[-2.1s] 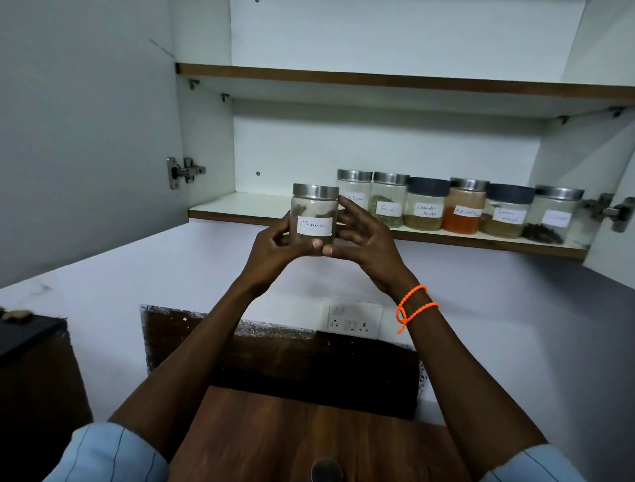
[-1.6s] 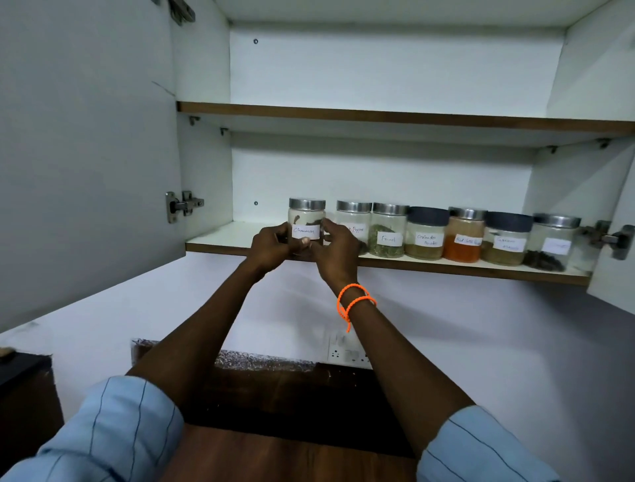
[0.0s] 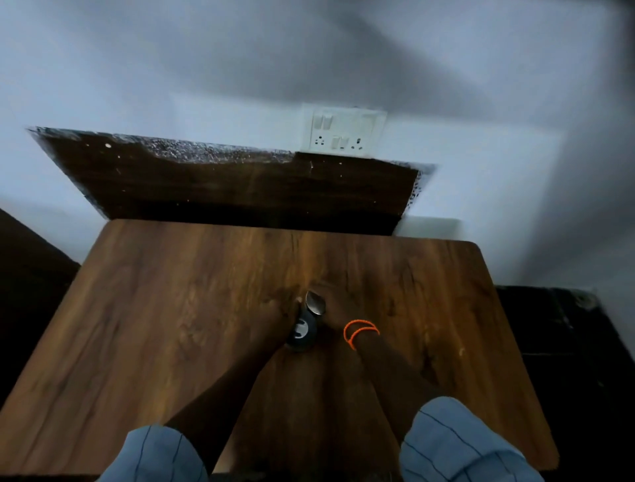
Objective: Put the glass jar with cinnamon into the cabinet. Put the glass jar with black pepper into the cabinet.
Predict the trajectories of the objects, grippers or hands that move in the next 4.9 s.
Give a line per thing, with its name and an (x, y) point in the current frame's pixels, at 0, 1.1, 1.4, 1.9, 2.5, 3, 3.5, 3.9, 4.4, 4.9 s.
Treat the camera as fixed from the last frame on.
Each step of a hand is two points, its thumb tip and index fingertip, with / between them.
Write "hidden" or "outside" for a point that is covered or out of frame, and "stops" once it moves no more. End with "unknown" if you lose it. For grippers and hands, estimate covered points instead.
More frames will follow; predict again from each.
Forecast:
steel-lidded glass jar of cinnamon: (314, 305) (345, 187) (345, 114) (337, 12) outside outside outside outside stops
left hand: (297, 300)/(292, 299) (332, 203)/(326, 189) (328, 152)/(310, 109) (325, 71)/outside outside outside outside (200, 25)/outside (283, 299)/(280, 303) (281, 352)/(283, 329)
right hand: (313, 304)/(310, 286) (356, 219)/(366, 148) (362, 179)/(387, 39) (366, 119)/outside (297, 59)/outside outside outside (284, 83)/(279, 64) (295, 333)/(300, 319) (292, 360)/(304, 314)

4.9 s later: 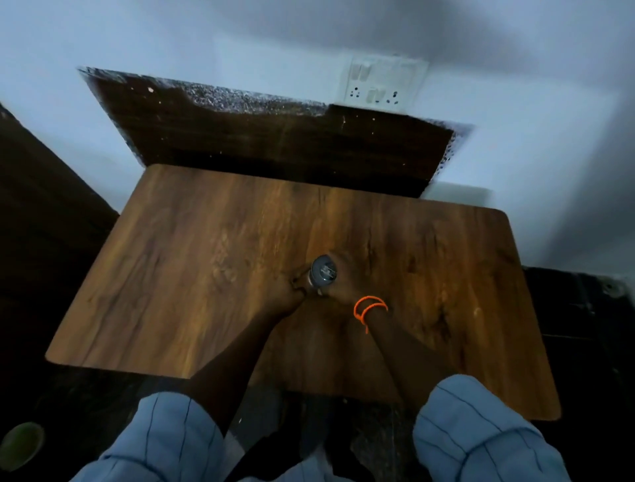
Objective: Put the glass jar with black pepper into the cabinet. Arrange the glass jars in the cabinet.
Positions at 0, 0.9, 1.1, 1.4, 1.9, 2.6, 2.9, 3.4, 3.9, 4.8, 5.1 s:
dark-lidded jar of black pepper: (320, 274) (379, 70) outside outside outside outside outside outside outside stops
left hand: (306, 288)/(308, 269) (357, 93)/(363, 79) (363, 22)/outside outside outside outside outside outside outside outside outside
right hand: (315, 296)/(328, 258) (391, 138)/(411, 9) (405, 83)/outside (407, 22)/outside outside outside outside outside outside outside outside

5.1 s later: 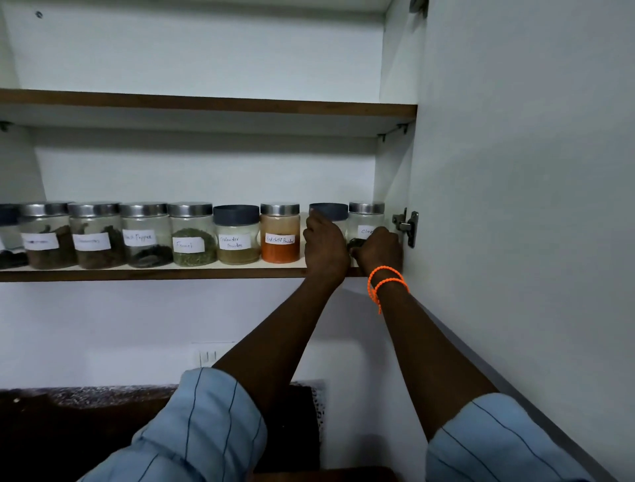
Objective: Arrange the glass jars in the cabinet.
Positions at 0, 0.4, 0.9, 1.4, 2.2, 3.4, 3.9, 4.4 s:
dark-lidded jar of coriander powder: (237, 235) (237, 235) (237, 235) (237, 235) (237, 227) hidden hidden (269, 217)
steel-lidded jar of red chilli powder: (280, 234) (280, 234) (280, 234) (280, 234) (279, 233) (307, 221) (299, 217) (299, 219)
left hand: (342, 247)/(309, 212) (348, 238)/(320, 232) (338, 242)/(315, 229) (336, 243)/(320, 233) (259, 250)/(253, 253) unknown
right hand: (359, 250)/(370, 244) (363, 238)/(369, 233) (355, 232)/(367, 226) (354, 234)/(369, 231) (287, 259)/(313, 250) (296, 234)/(318, 234) (286, 234)/(308, 226) (278, 248)/(296, 239)

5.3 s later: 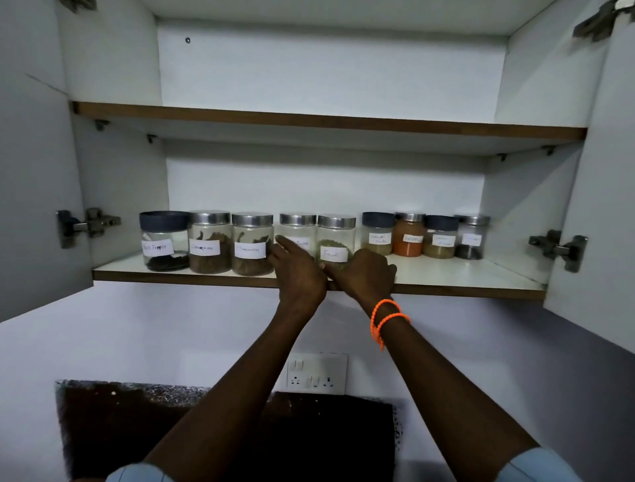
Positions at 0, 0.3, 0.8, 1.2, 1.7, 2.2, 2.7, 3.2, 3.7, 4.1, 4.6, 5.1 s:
steel-lidded glass jar of cinnamon: (252, 244) (252, 244) (252, 244) (252, 244) (252, 244) (252, 244) (265, 235) (280, 229) (284, 226) stops
steel-lidded glass jar of cinnamon: (209, 242) (209, 242) (209, 242) (209, 242) (209, 242) (209, 242) (229, 231) (251, 225) (255, 224) stops
steel-lidded jar of black pepper: (297, 236) (307, 228) (317, 227) stops
steel-lidded jar of green fennel: (335, 244) (340, 235) (346, 229) stops
left hand: (317, 267)/(277, 241) (317, 256)/(301, 248) (329, 249)/(308, 244) (326, 247)/(302, 242) (332, 263)/(321, 261) (216, 254)/(196, 238) (246, 256)/(207, 232) (258, 243)/(246, 240) (253, 253)/(246, 246) (242, 241)/(238, 234) (206, 247)/(209, 234) (163, 258)/(158, 242)
right hand: (321, 261)/(352, 266) (323, 254)/(353, 251) (325, 244)/(355, 242) (336, 248)/(357, 242) (335, 261)/(359, 253) (264, 255)/(287, 263) (241, 255)/(280, 253) (256, 247)/(285, 238) (261, 243)/(287, 234) (259, 253)/(295, 252) (231, 262)/(256, 264) (167, 262)/(194, 261)

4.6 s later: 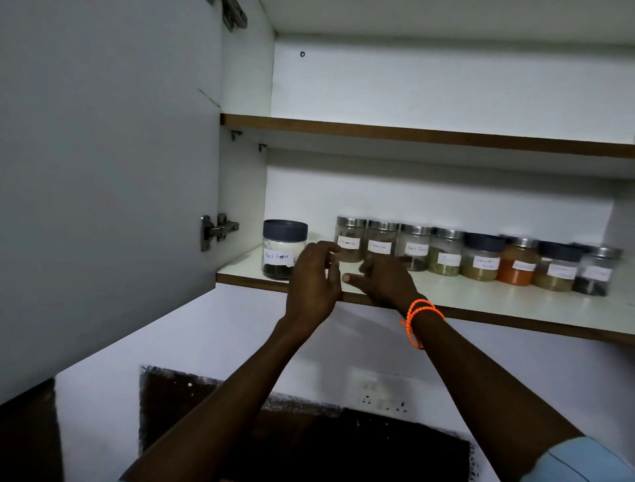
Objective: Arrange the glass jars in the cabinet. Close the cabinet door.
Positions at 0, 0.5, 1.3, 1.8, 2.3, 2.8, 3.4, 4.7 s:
dark-lidded jar of black pepper: (284, 249) (289, 246) (318, 236) stops
left hand: (332, 261)/(336, 248) (279, 266)/(272, 250) (311, 250)/(301, 246) (305, 251)/(300, 246) (368, 255)/(365, 265) outside unknown
right hand: (343, 277)/(363, 280) (285, 271)/(307, 272) (314, 256)/(326, 246) (324, 263)/(336, 266) (424, 272)/(426, 279) outside unknown

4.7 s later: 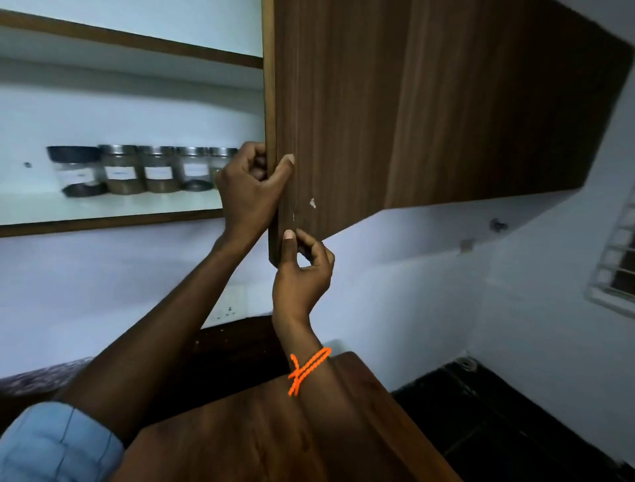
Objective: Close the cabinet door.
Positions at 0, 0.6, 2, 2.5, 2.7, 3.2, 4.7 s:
wooden cabinet door with white inside: (337, 109) (307, 97) (240, 210) stops
wooden cabinet door with white inside: outside outside outside outside outside (25, 69) (14, 17)
left hand: (286, 154)/(275, 156) (221, 162)/(219, 159) unknown
right hand: (290, 237)/(293, 236) (228, 234)/(236, 220) outside unknown

